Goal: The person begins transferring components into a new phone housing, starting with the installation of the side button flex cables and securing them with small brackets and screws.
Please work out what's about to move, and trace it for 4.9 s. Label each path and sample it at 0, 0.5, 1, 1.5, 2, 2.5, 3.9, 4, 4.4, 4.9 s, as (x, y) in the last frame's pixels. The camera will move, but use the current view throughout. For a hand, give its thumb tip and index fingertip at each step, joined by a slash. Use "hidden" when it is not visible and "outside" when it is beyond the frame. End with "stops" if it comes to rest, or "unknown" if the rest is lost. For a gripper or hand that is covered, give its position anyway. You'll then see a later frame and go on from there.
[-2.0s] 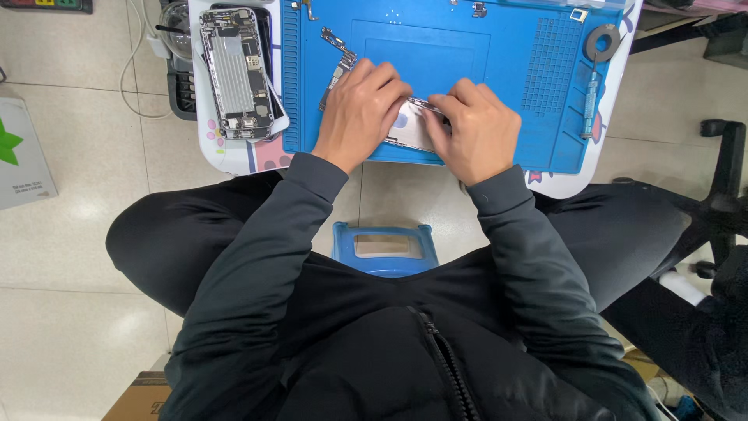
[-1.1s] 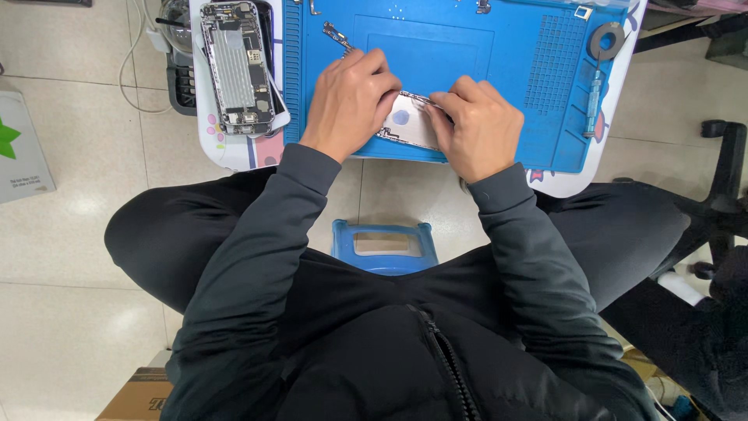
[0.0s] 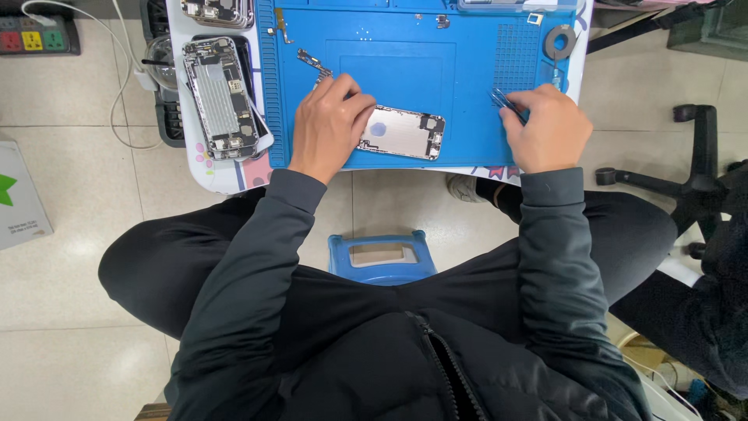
silver phone back housing: (390, 130) (393, 131) (408, 136) (420, 140) stops
metal tweezers: (512, 108) (537, 127) stops
light blue precision screwdriver: (556, 78) (560, 87) (610, 89) outside outside outside outside outside outside (652, 30)
left hand: (370, 101)/(368, 106) (367, 103)/(369, 102) (398, 99)/(399, 96) (491, 43)/(489, 42) (487, 27)/(492, 46) (506, 23)/(499, 40) (498, 25)/(503, 46) (500, 25)/(502, 43) (483, 31)/(489, 46) (460, 33)/(479, 50)
right hand: (503, 108)/(509, 97) (551, 88)/(563, 90) (583, 86)/(599, 85) outside/(735, 85) outside/(731, 92) (724, 80)/(698, 85) (703, 77)/(681, 81) (704, 76)/(681, 78) (730, 39)/(689, 31) (575, 1)/outside

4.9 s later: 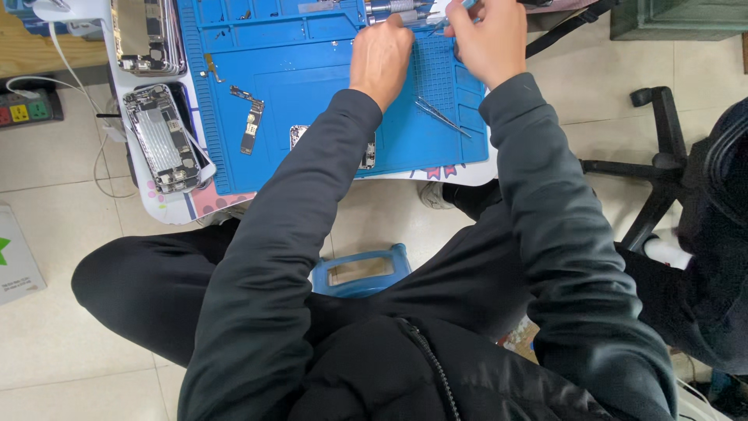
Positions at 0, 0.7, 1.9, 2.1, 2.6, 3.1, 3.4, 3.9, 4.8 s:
light blue precision screwdriver: (465, 13) (453, 9) (407, 67) (401, 70) (401, 76) (413, 77) (396, 77) (373, 87) (373, 92)
left hand: (381, 49)/(399, 61) (388, 52)/(399, 59) (335, 125)/(327, 123) (342, 143)/(332, 147) (335, 121)/(326, 122) (337, 110)/(317, 121) (337, 111)/(318, 121) (330, 106)/(318, 120) (339, 115)/(318, 123)
right hand: (454, 4)/(455, 3) (436, 15)/(437, 16) (397, 56)/(391, 65) (393, 58)/(387, 70) (401, 61)/(390, 75) (412, 54)/(397, 87) (380, 61)/(381, 78) (351, 81)/(353, 90) (350, 85)/(356, 96)

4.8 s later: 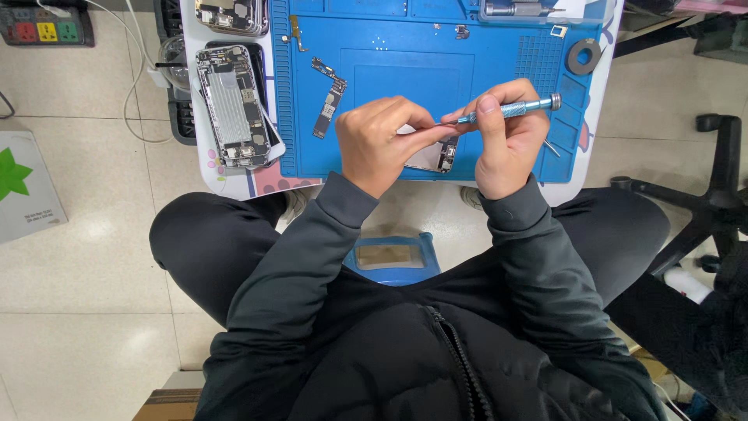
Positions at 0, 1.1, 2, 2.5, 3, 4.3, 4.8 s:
silver phone back housing: (424, 153) (424, 153) (424, 153) (424, 153) (424, 153) (401, 150) (396, 151)
light blue precision screwdriver: (506, 110) (510, 112) (528, 105) (526, 107) (561, 107) (434, 136) (417, 136)
left hand: (456, 127)/(429, 131) (461, 130)/(431, 133) (454, 118)/(457, 109) (453, 120)/(458, 110) (396, 171)/(403, 115) (380, 166)/(395, 113) (384, 166)/(393, 111)
right hand: (483, 99)/(480, 107) (488, 100)/(481, 108) (521, 88)/(504, 101) (517, 90)/(501, 103) (565, 90)/(538, 100) (406, 137)/(419, 133) (399, 125)/(405, 133)

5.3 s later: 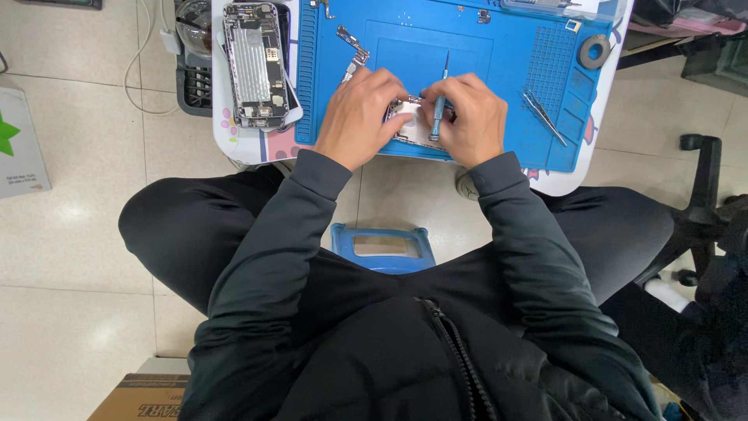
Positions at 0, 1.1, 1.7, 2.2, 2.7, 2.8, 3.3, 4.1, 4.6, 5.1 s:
silver phone back housing: (415, 124) (412, 118) (411, 117) (411, 117) (414, 116) (413, 115) (420, 116) (430, 127) stops
light blue precision screwdriver: (439, 109) (433, 115) (434, 110) (430, 110) (433, 106) (433, 106) (431, 104) (431, 106) (430, 110) (423, 109)
left hand: (411, 115)/(403, 100) (405, 107)/(396, 114) (409, 96)/(408, 92) (412, 88)/(408, 95) (411, 89)/(406, 94) (410, 89)/(408, 94) (411, 92)/(411, 95) (406, 100)/(403, 96) stops
right hand: (457, 112)/(431, 110) (429, 116)/(428, 115) (447, 109)/(432, 114) (447, 97)/(433, 111) (452, 105)/(433, 110) (449, 105)/(432, 111) (422, 97)/(433, 111) (422, 102)/(430, 106) (437, 101)/(430, 111) (430, 98)/(427, 106)

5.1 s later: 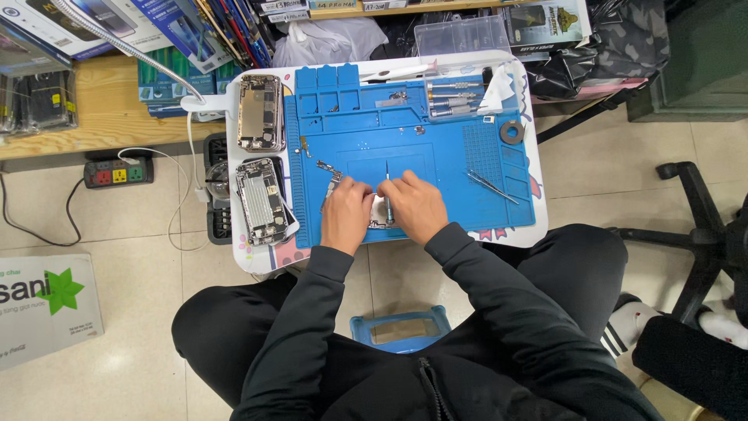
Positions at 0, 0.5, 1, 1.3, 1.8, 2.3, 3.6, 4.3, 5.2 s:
silver phone back housing: (378, 212) (380, 212) (381, 208) (385, 207) (400, 210) (400, 211) (369, 203) (387, 186) (388, 181)
light blue precision screwdriver: (388, 201) (387, 199) (392, 196) (394, 193) (406, 185) (414, 184) (409, 189) (483, 167) (416, 150)
left hand: (371, 195)/(368, 195) (375, 194)/(375, 195) (380, 194)/(381, 190) (381, 190)/(383, 184) (386, 188)/(389, 181) (389, 186)/(376, 169) (382, 180)/(377, 180) (364, 186)/(374, 194) (373, 183)/(378, 190)
right hand: (391, 192)/(389, 198) (388, 194)/(389, 197) (396, 190)/(394, 189) (397, 191)/(392, 186) (396, 192)/(401, 184) (400, 186)/(406, 179) (386, 190)/(403, 184) (494, 158)/(461, 155) (402, 145)/(409, 149)

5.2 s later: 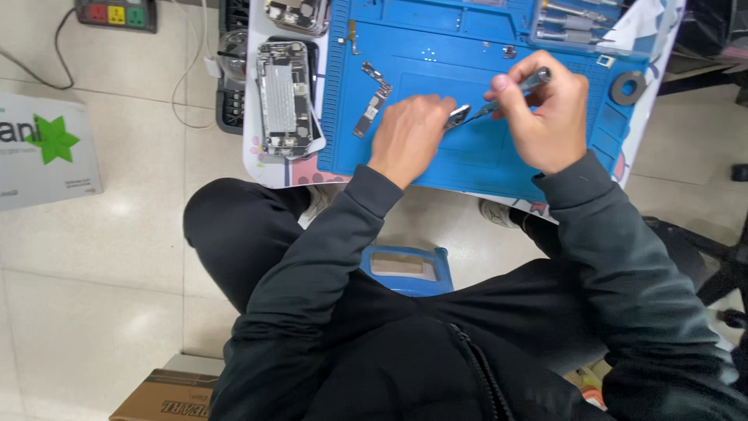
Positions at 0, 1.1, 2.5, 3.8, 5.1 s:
silver phone back housing: (450, 118) (446, 123) (444, 122) (433, 128) (454, 115)
light blue precision screwdriver: (514, 92) (479, 111) (455, 116) hidden hidden
left hand: (430, 115)/(435, 126) (439, 119)/(437, 122) (434, 119)/(430, 125) (414, 138)/(420, 154) (445, 122)/(448, 135)
right hand: (498, 80)/(504, 87) (455, 110)/(467, 112) (462, 108)/(455, 108) (463, 102)/(455, 103) (470, 117)/(486, 123)

